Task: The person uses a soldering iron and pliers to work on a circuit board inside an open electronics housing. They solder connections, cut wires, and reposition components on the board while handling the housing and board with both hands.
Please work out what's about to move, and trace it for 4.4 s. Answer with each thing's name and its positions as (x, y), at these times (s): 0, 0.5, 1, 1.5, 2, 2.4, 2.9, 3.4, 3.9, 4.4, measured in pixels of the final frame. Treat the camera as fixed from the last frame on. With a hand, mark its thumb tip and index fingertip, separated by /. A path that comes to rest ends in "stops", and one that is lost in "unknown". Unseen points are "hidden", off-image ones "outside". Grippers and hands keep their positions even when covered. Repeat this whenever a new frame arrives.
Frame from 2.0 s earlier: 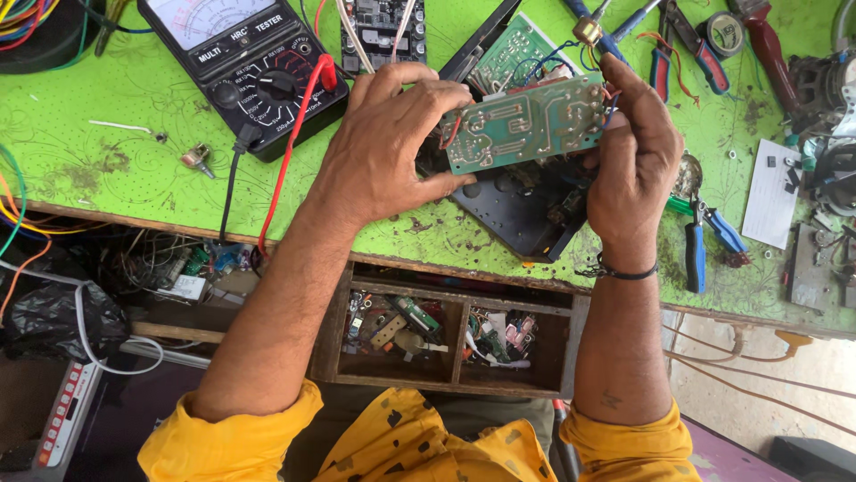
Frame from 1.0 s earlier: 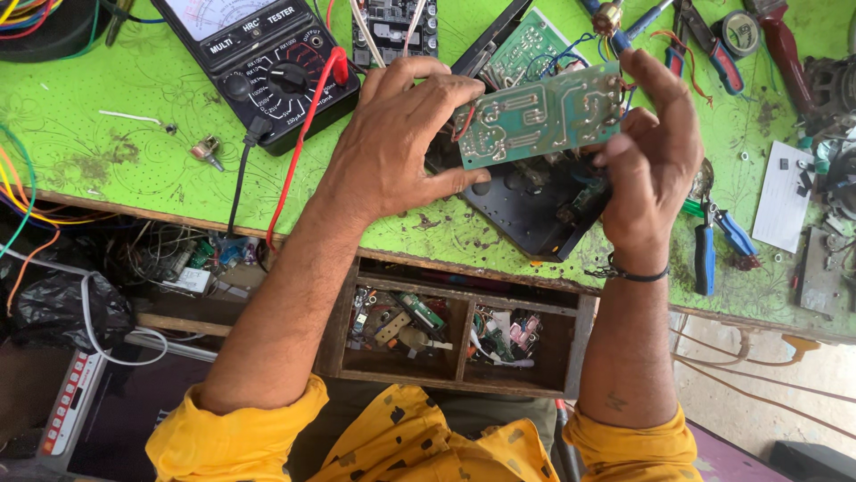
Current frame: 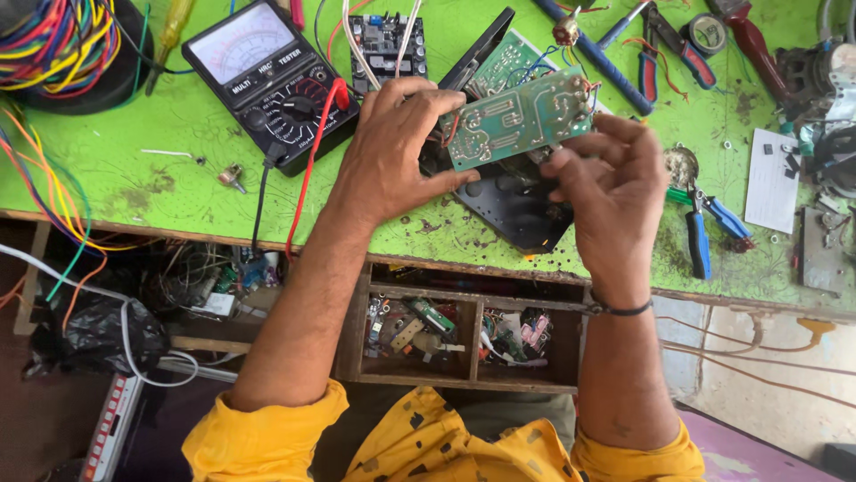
green circuit board: (519, 118) (494, 134) (481, 142) (473, 129) (473, 132) (477, 123) (525, 133) stops
yellow solder wire spool: hidden hidden hidden (603, 226) (603, 226) (596, 216) (640, 237) (441, 357) (443, 374) (415, 313)
left hand: (473, 186)/(460, 99) (452, 199)/(436, 110) (435, 196)/(427, 116) (443, 205)/(408, 117) (454, 221)/(431, 107) (430, 165)/(397, 85) (498, 214)/(461, 146) (468, 377)/(457, 332) (455, 388)/(441, 367) (455, 312)/(444, 308)
right hand: (561, 158)/(599, 121) (534, 167)/(579, 105) (515, 175)/(563, 118) (513, 153)/(549, 100) (495, 191)/(554, 125) (571, 235)/(617, 202) (621, 242)/(644, 226) (482, 366)/(478, 348) (488, 402)/(485, 395) (654, 168)/(707, 163)

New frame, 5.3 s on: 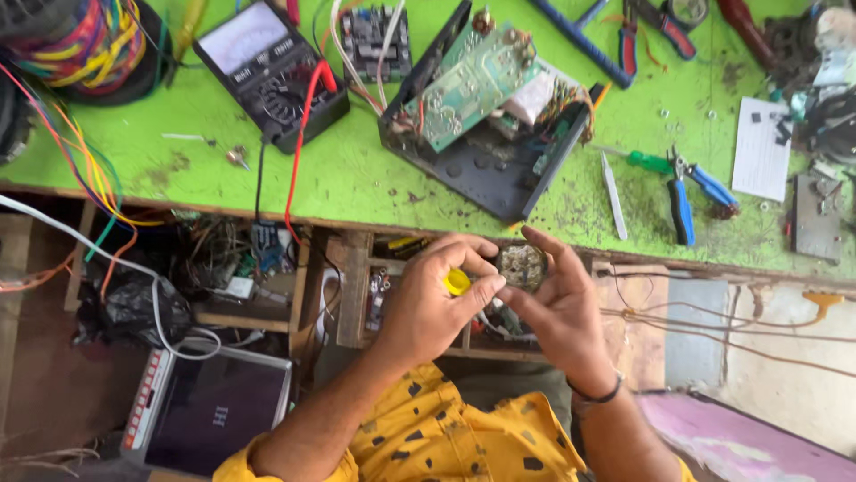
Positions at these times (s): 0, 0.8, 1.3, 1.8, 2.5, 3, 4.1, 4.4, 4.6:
green circuit board: (473, 86) (473, 86) (473, 86) (438, 107) (463, 76) (482, 62) (462, 82) (462, 84) (468, 85)
yellow solder wire spool: (456, 281) (445, 282) (408, 215) (403, 186) (419, 115) (433, 106) (399, 114) stops
round metal flux tin: (522, 265) (534, 272) (625, 206) stops
left hand: (497, 282)/(487, 277) (483, 282)/(475, 281) (440, 192)/(441, 188) (443, 175)/(443, 162) (456, 119)/(453, 107) (467, 106)/(461, 99) (435, 116)/(429, 110) stops
right hand: (502, 296)/(526, 237) (513, 287)/(553, 246) (669, 228)/(706, 214) outside outside unknown

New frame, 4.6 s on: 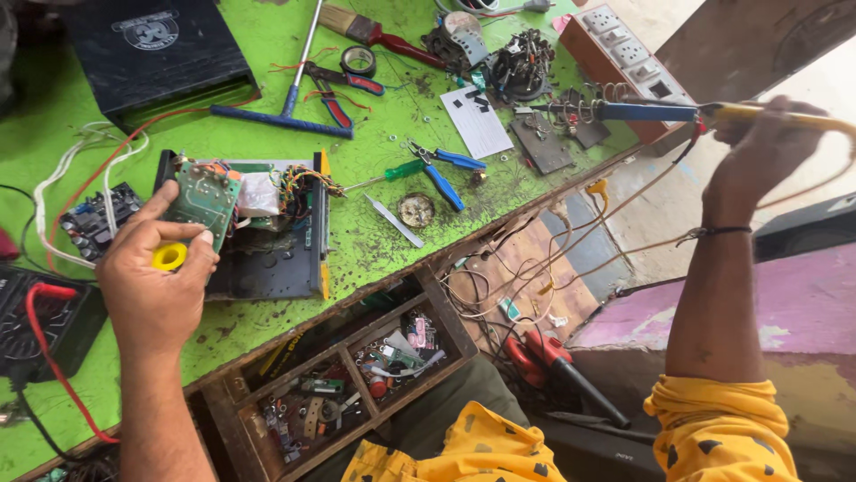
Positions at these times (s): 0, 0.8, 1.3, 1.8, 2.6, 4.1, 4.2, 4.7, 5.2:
green circuit board: (203, 201) (213, 182) (220, 178) (213, 174) (211, 176) (202, 167) stops
yellow solder wire spool: (170, 256) (185, 234) (190, 231) (188, 231) (183, 235) (184, 222) stops
blue soldering iron: (626, 111) (597, 161) (574, 200) (518, 185) (516, 190) (349, 233) (350, 232) (361, 220) (352, 234)
left hand: (204, 236)/(197, 237) (209, 215)/(203, 210) (212, 208)/(208, 200) (209, 209)/(201, 209) (205, 212)/(199, 212) (196, 198)/(189, 195) stops
right hand: (782, 106)/(784, 105) (598, 164)/(604, 159) (581, 194)/(596, 186) (518, 181)/(539, 175) (523, 188)/(542, 177) (340, 251)/(358, 232) (341, 251)/(361, 232) (354, 244)/(378, 225) (350, 251)/(362, 238)

